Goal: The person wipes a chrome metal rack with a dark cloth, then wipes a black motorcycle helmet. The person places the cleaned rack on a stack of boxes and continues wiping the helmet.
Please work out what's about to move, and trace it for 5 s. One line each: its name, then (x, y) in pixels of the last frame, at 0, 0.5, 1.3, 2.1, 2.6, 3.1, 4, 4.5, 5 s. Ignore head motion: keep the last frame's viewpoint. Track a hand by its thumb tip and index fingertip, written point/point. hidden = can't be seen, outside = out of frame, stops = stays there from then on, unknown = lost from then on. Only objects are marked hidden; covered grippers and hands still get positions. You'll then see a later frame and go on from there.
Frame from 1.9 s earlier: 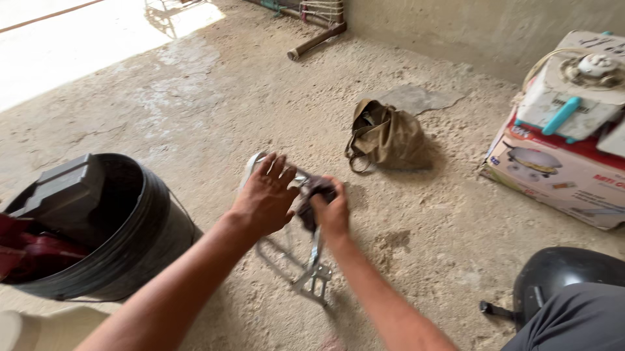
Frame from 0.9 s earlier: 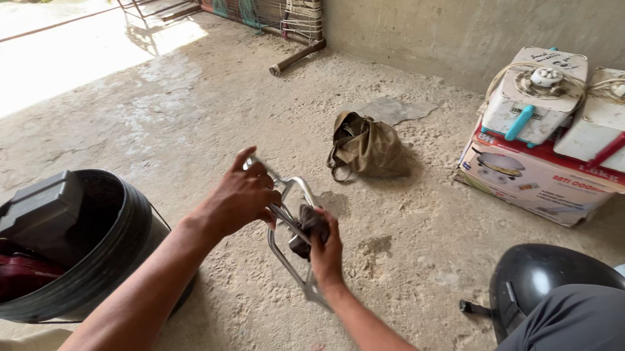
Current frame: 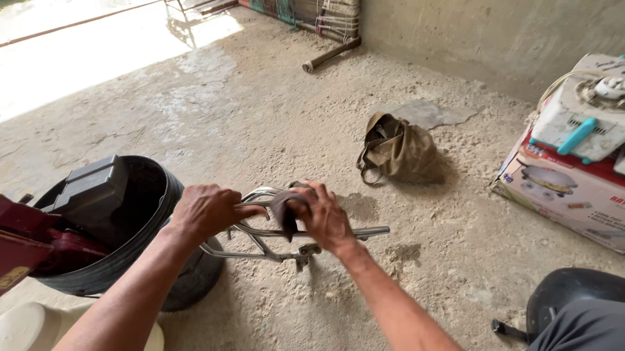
chrome metal rack: (278, 234) (270, 228) (265, 224) (265, 232) (263, 229) (262, 226) (253, 230) (258, 229) (263, 233)
dark cloth: (288, 208) (294, 196) (317, 179) (272, 207) (304, 200) (320, 194) (278, 204) (268, 207) (291, 204)
left hand: (258, 215)/(226, 218) (265, 203)/(231, 220) (256, 201)/(223, 226) (248, 201)/(229, 229) (256, 198)/(232, 225) (249, 191)/(229, 218) (249, 194)/(243, 177) (244, 198)/(246, 200) (252, 198)/(255, 208)
right hand: (293, 203)/(294, 191) (287, 212)/(289, 187) (322, 171)/(313, 154) (279, 214)/(269, 199) (296, 209)/(295, 193) (309, 198)/(311, 184) (302, 192)/(288, 182) (261, 203)/(255, 213) (301, 196)/(298, 203)

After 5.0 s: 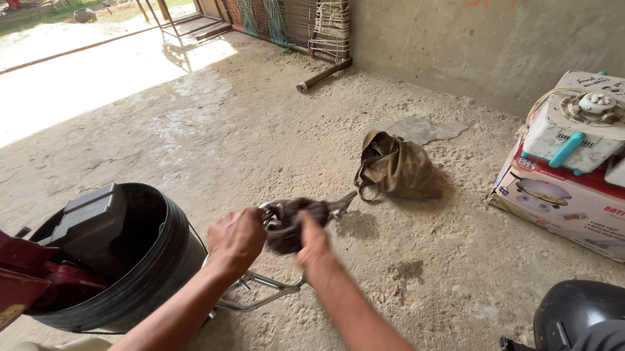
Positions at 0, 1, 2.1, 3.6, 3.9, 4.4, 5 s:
dark cloth: (293, 222) (281, 228) (292, 226) (295, 233) (324, 224) (312, 225) (318, 228)
right hand: (302, 214)/(300, 220) (274, 227)/(275, 237) (276, 229)/(286, 207) (282, 243)/(287, 228) (324, 231)/(327, 221) (310, 229)/(311, 218) (320, 230)/(325, 216)

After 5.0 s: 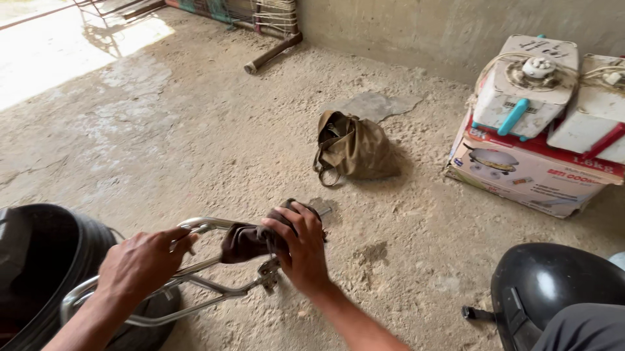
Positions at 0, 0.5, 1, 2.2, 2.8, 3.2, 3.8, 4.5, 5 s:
chrome metal rack: (200, 267) (201, 266) (210, 270) (215, 266) (211, 262) (207, 264) (197, 269) (204, 270) (216, 263)
dark cloth: (264, 237) (287, 233) (319, 235) (312, 243) (280, 240) (261, 238) (220, 259) (275, 239) (286, 244)
left hand: (190, 241)/(188, 242) (189, 241)/(187, 240) (195, 244)/(193, 243) (210, 236)/(205, 242) (200, 236)/(197, 238) (194, 238)/(193, 240) (195, 235)/(196, 236) (202, 234)/(193, 249) (217, 225)/(210, 241)
right hand: (266, 239)/(270, 223) (282, 234)/(288, 228) (324, 218)/(331, 215) (294, 227)/(303, 221) (281, 243)/(286, 231) (261, 245)/(270, 235) (221, 258)/(229, 254) (283, 220)/(286, 216) (284, 226)/(294, 216)

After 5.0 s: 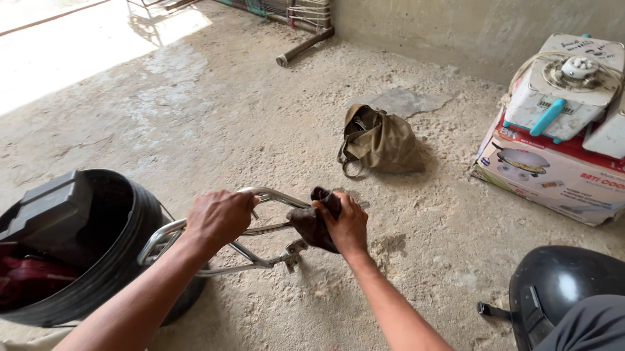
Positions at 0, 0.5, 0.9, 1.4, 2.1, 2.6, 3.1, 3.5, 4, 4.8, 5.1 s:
chrome metal rack: (250, 234) (256, 233) (252, 236) (269, 257) (283, 245) (291, 268) (297, 267) (298, 271) (295, 271) (292, 266) (288, 273)
dark cloth: (314, 222) (292, 233) (301, 245) (299, 256) (320, 267) (305, 302) (297, 271) (277, 293) (310, 306) (326, 289) (305, 305)
left hand: (252, 199)/(244, 213) (257, 212)/(244, 218) (227, 210)/(194, 224) (208, 182)/(200, 194) (231, 250)/(222, 246) (245, 290)/(217, 294) (269, 255)/(258, 258) (267, 259)/(252, 255) (268, 257)/(254, 251) (280, 250)/(246, 247) (277, 259)/(243, 254)
right hand: (313, 205)/(322, 197) (273, 221)/(281, 218) (288, 198)/(292, 220) (272, 213)/(285, 227) (296, 244)/(297, 226) (275, 283)/(282, 267) (307, 241)/(308, 245) (275, 276)/(284, 273) (313, 298)/(310, 283) (312, 285)/(312, 274) (297, 301)/(299, 288)

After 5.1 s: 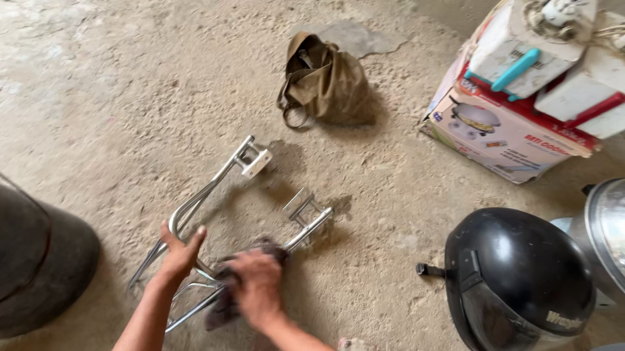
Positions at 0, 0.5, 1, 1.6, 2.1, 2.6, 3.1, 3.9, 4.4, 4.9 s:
chrome metal rack: (220, 242) (213, 245) (234, 238) (224, 244) (220, 239) (226, 237) (233, 236) (234, 238) (228, 236) (229, 235)
dark cloth: (238, 283) (220, 281) (215, 279) (277, 270) (289, 246) (258, 261) (223, 266) (232, 272) (200, 277) (198, 247)
left hand: (204, 227)/(158, 220) (191, 224)/(165, 223) (189, 234)/(200, 247) (190, 241)/(198, 246) (187, 236)/(184, 250) (189, 231)/(199, 238) (191, 236)/(200, 237) (191, 234)/(191, 228) (163, 231)/(178, 234) (225, 258)/(230, 252)
right hand: (228, 280)/(231, 264) (196, 290)/(203, 262) (206, 251)/(216, 248) (274, 267)/(269, 251) (279, 261)/(278, 244) (251, 262)/(254, 247) (211, 272)/(216, 243) (233, 287)/(221, 257) (212, 258)/(214, 235) (200, 237)/(216, 220)

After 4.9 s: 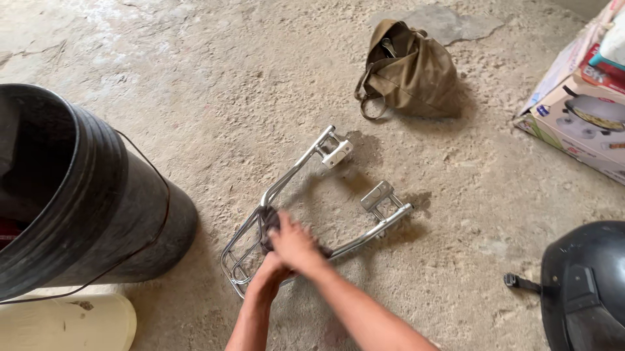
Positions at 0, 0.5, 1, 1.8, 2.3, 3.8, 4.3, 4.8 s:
dark cloth: (275, 232) (261, 229) (285, 172) (259, 214) (252, 217) (271, 192) (287, 168) (294, 175)
left hand: (297, 245)/(300, 241) (301, 241)/(296, 227) (288, 233)/(259, 228) (293, 235)/(290, 235) (284, 247)/(281, 226) (287, 243)/(274, 247) (285, 237)/(271, 238) (285, 237)/(270, 237)
right hand: (278, 223)/(291, 208) (255, 203)/(277, 201) (288, 164)/(295, 145) (266, 231)/(252, 225) (255, 223)/(242, 215) (270, 192)/(267, 185) (278, 183)/(281, 163) (283, 182)/(293, 170)

